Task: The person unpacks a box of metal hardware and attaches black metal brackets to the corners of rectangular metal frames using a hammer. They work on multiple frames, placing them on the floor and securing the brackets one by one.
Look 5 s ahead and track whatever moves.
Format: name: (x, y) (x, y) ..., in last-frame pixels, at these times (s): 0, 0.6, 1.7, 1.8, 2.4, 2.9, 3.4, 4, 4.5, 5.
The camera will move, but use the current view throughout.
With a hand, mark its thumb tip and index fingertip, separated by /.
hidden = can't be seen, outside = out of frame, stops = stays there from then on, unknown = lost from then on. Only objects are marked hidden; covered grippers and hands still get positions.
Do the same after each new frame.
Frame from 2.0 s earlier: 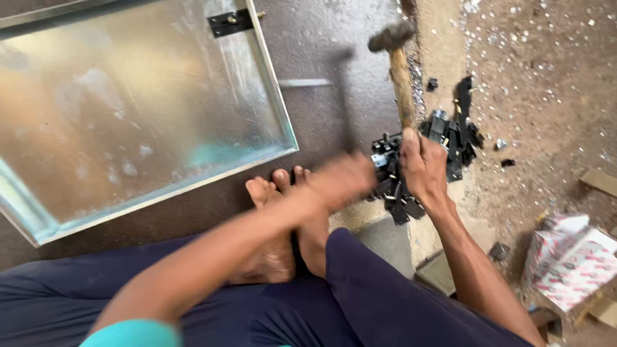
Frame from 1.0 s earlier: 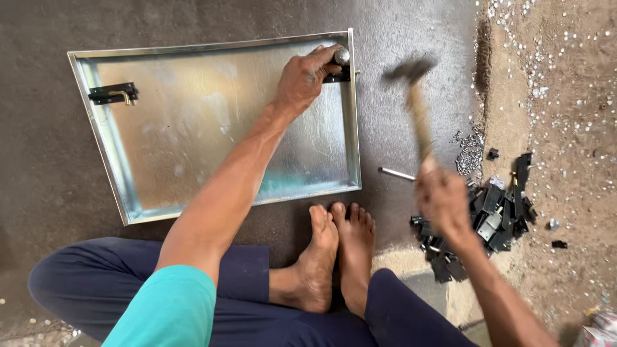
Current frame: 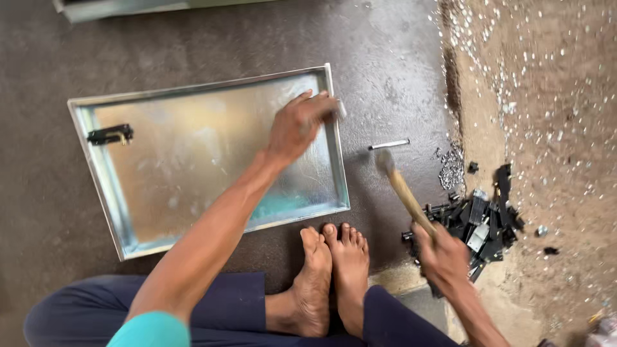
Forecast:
wooden-handled ball-peen hammer: (407, 196) (411, 234) (411, 234) (411, 234) (420, 235) (395, 173) (349, 152) (362, 146) (369, 138) (404, 144)
rectangular metal tray with two black latches: (214, 159) (214, 159) (210, 158) (221, 130) (220, 164) stops
short dark steel cylinder: (335, 111) (442, 164) stops
left hand: (321, 112)/(326, 98) (291, 153)/(281, 146) (262, 207)/(239, 210) (259, 170)/(238, 175) (281, 230)/(267, 231) (297, 101)/(281, 97) (317, 99)/(298, 87) (313, 99)/(294, 80) (313, 100)/(294, 73) (313, 95)/(293, 59)
right hand: (422, 228)/(428, 236) (457, 162)/(463, 155) (336, 147)/(337, 136) (319, 125)/(323, 116) (413, 249)/(436, 233) (401, 227)/(408, 218) (367, 202)/(371, 220) (368, 199)/(372, 216) (374, 202)/(375, 218) (385, 205)/(378, 213)

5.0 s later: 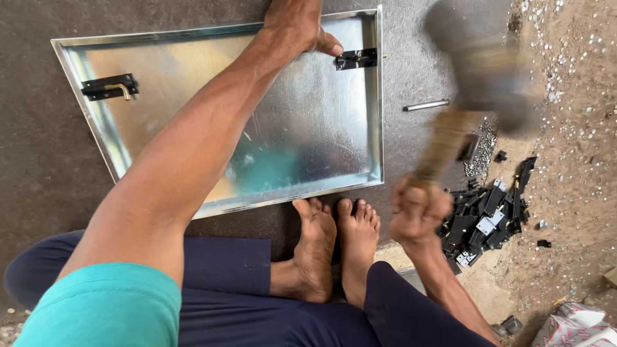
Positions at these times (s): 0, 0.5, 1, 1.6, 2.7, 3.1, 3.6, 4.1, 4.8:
wooden-handled ball-peen hammer: (453, 125) (408, 121) (369, 143) (427, 123) (406, 118) stops
rectangular metal tray with two black latches: (231, 116) (231, 116) (231, 116) (231, 116) outside outside outside outside hidden
left hand: (340, 48)/outside (340, 54)/outside (340, 58)/outside (353, 69)/(320, 47) outside outside outside (17, 145)/(1, 128) (394, 258)/(402, 250)
right hand: (415, 190)/(400, 194) (397, 179)/(391, 183) (376, 194)/(378, 201) (433, 164)/(448, 151) (81, 248)/(63, 243) (76, 116)/(77, 110) outside outside (410, 250)/(404, 233)

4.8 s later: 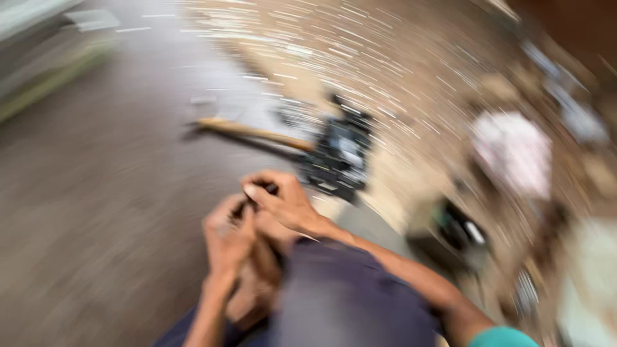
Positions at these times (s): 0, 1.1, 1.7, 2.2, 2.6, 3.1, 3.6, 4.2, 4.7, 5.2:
rectangular metal tray with two black latches: hidden hidden hidden outside outside (51, 315) outside outside outside outside
blue-handled pliers: hidden hidden (449, 197) (288, 214) (298, 216) (309, 206) (260, 215) (268, 249) (293, 249) (294, 256)
left hand: (249, 204)/(250, 195) (434, 263)/(433, 259) (228, 246)/(228, 231) outside outside outside (31, 331)/outside (171, 325)/outside (166, 345)/outside (163, 340)/outside
right hand: (248, 190)/(243, 186) (487, 245)/(491, 244) (454, 226)/(467, 187) (319, 230)/(297, 219) (313, 225)/(301, 214) (315, 221)/(303, 205) (277, 254)/(265, 244) (298, 292)/(278, 278) (340, 298)/(338, 284) (333, 292)/(314, 281)

